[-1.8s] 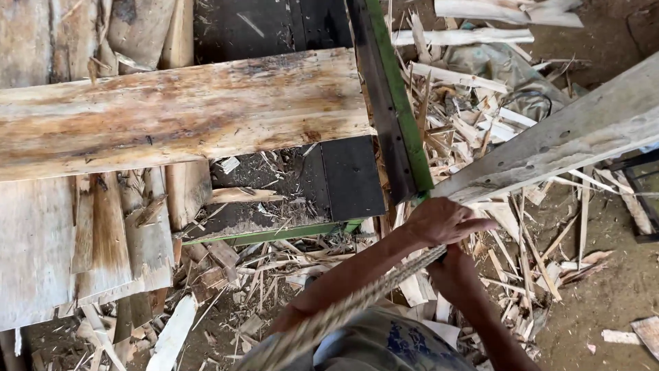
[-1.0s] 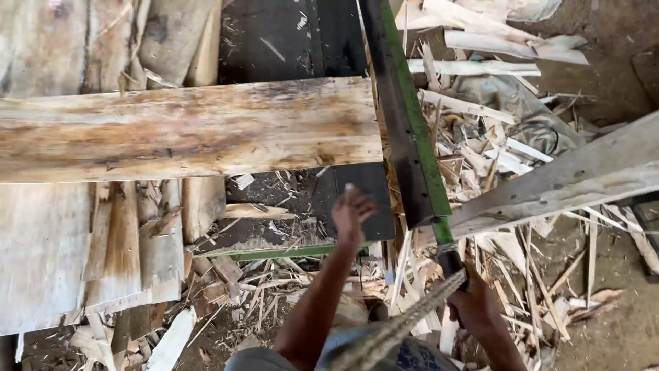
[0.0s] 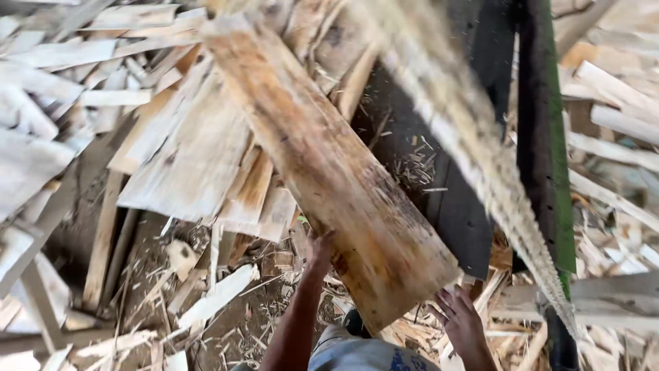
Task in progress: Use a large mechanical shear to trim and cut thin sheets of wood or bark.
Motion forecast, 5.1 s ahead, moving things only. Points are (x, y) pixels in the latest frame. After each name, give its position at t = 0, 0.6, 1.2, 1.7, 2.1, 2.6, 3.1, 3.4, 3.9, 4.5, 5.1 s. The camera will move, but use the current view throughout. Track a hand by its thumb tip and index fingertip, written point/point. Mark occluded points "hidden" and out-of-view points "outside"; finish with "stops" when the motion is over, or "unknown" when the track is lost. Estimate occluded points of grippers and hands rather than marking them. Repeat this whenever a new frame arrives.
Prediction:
wide rectangular brown-stained veneer sheet: (324, 170) (295, 198) (34, 190) outside stops
tapered veneer sheet with dark knots: (201, 139) (201, 139) (201, 139) (201, 139) (201, 139) (201, 139) (216, 109) (214, 111) (206, 112) (182, 125) (178, 123)
left hand: (333, 230)/(322, 225) (309, 247)/(307, 243) (13, 252)/(8, 246) (164, 291)/(169, 284) (226, 258)/(232, 251) (210, 235)/(199, 225) (202, 231)/(182, 238) (195, 230)/(184, 236) (172, 225)/(179, 226) (167, 221)/(162, 217) (168, 223)/(165, 218)
right hand: (460, 298)/(453, 288) (422, 278)/(420, 264) (226, 212)/(226, 218) (148, 243)/(159, 230) (232, 267)/(233, 261) (275, 274)/(277, 266) (274, 270)/(277, 263) (254, 267)/(260, 259) (223, 243)/(235, 234) (214, 223)/(238, 197) (189, 224)/(183, 211)

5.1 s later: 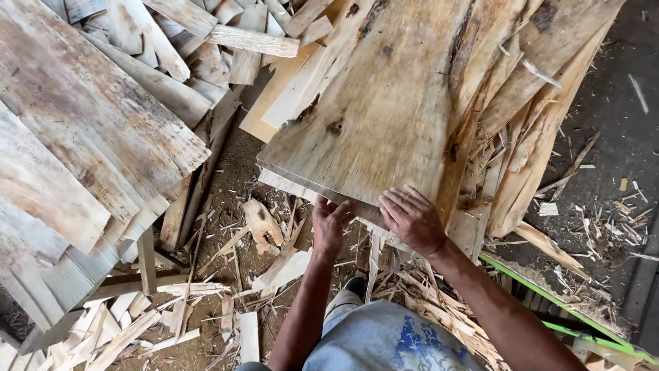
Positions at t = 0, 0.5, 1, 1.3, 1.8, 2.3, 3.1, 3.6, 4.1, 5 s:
tapered veneer sheet with dark knots: (391, 88) (418, 74) (418, 96) (439, 84) (589, 124) outside (602, 190) (602, 200) (593, 195) (654, 190)
left hand: (348, 202)/(340, 194) (327, 197)/(309, 199) (355, 193)/(352, 207) (396, 193)/(394, 212) (628, 272)/(626, 245) (617, 340)/(624, 314) (456, 267)/(456, 268) (469, 301)/(465, 298) (467, 324)/(467, 319) (542, 323)/(539, 304)
right hand: (382, 212)/(382, 197) (440, 188)/(446, 186) (421, 239)/(435, 213) (406, 236)/(428, 205) (438, 256)/(452, 242) (509, 285)/(511, 269) (556, 347)/(537, 336) outside/(565, 368) outside outside

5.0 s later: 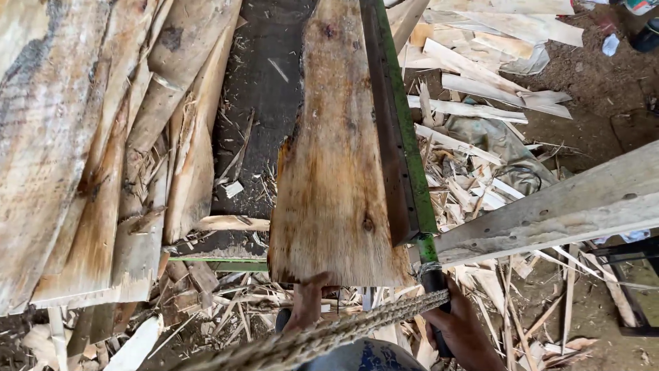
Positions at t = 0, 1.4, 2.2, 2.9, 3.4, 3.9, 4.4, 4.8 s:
tapered veneer sheet with dark knots: (338, 139) (320, 138) (322, 133) (351, 158) (331, 167) (346, 179) (351, 159) (357, 160)
green shear blade lever with black handle: (399, 129) (401, 140) (419, 130) (429, 132) (440, 138) (431, 137) (422, 143) (423, 141)
left hand: (334, 289)/(329, 273) (312, 258)/(312, 255) (357, 222)/(339, 201) (323, 175)/(331, 163) (308, 254)/(302, 240) (335, 250)/(326, 247) (323, 247)/(319, 238) (334, 270)/(319, 239)
right hand: (419, 304)/(424, 285) (420, 316)/(426, 294) (422, 314)/(428, 296) (423, 314)/(431, 294) (429, 317)/(436, 303) (429, 317)/(435, 302) (430, 318)/(436, 299) (438, 320)/(444, 290)

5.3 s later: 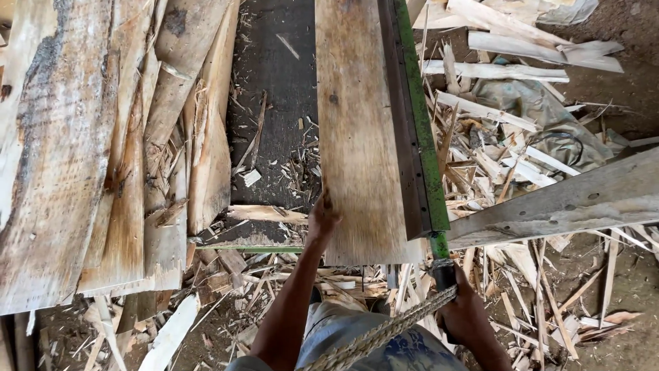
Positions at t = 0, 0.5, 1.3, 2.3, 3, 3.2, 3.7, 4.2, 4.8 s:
tapered veneer sheet with dark knots: (360, 113) (364, 115) (362, 112) (350, 111) (349, 124) (347, 122) (308, 144) (306, 157) (255, 203)
green shear blade lever with black handle: (414, 113) (419, 118) (418, 123) (410, 132) (421, 118) (420, 119) (435, 120) (435, 128) (435, 128)
left hand: (339, 215)/(325, 186) (343, 213)/(333, 188) (342, 208)/(329, 184) (326, 208)/(316, 181) (324, 221)/(314, 202) (323, 223)/(317, 209) (274, 232)/(266, 223) (290, 266)/(301, 260) unknown
right hand: (438, 295)/(446, 263) (431, 293)/(446, 275) (432, 297)/(445, 275) (422, 298)/(434, 283) (430, 294)/(439, 283) (434, 295)/(440, 285) (451, 295)/(472, 279) (411, 352)/(411, 324) (324, 194)/(319, 183)

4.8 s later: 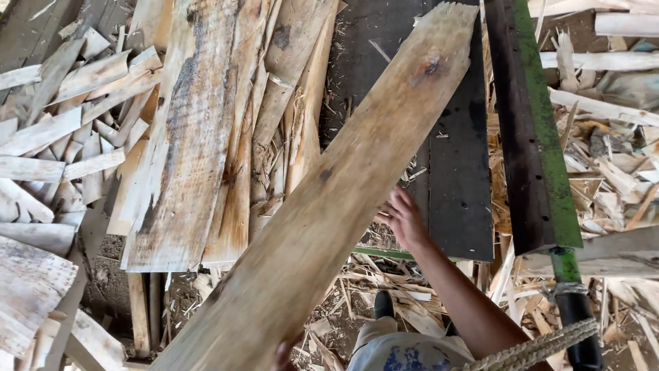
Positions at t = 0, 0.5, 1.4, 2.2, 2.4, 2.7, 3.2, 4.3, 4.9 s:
tapered veneer sheet with dark knots: (329, 201) (233, 185) (269, 179) (240, 155) (251, 161) (252, 161) (260, 144) (261, 129) (261, 129)
green shear blade lever with black handle: (530, 129) (530, 129) (530, 129) (485, 129) (474, 136) (475, 134) (476, 134) (488, 108) (473, 104)
right hand: (396, 194)/(390, 184) (303, 182)/(306, 187) (422, 254)/(411, 243) (503, 305)/(542, 254) (498, 303)/(519, 266) (495, 301)/(516, 272) (490, 298)/(510, 274) (505, 273)/(511, 269) (495, 288)/(509, 275)

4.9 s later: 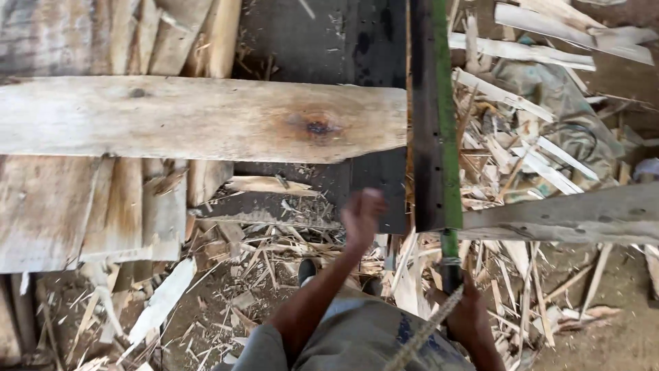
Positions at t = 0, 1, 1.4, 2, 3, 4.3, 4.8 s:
tapered veneer sheet with dark knots: (160, 118) (238, 165) (350, 63) (386, 84) (382, 90) (355, 86) (391, 140)
green shear blade lever with black handle: (433, 113) (482, 125) (482, 125) (482, 125) (440, 129) (437, 109) (475, 104)
left hand: (351, 196)/(372, 198) (277, 192)/(277, 190) (359, 160)/(324, 129) (354, 237)/(352, 221) (354, 217)/(353, 207) (329, 223)/(332, 217) (349, 244)/(350, 231)
right hand: (431, 288)/(443, 274) (390, 277)/(408, 254) (396, 257)/(396, 265) (464, 276)/(445, 265) (434, 309)/(453, 275) (459, 309)/(455, 293) (378, 310)/(379, 289)

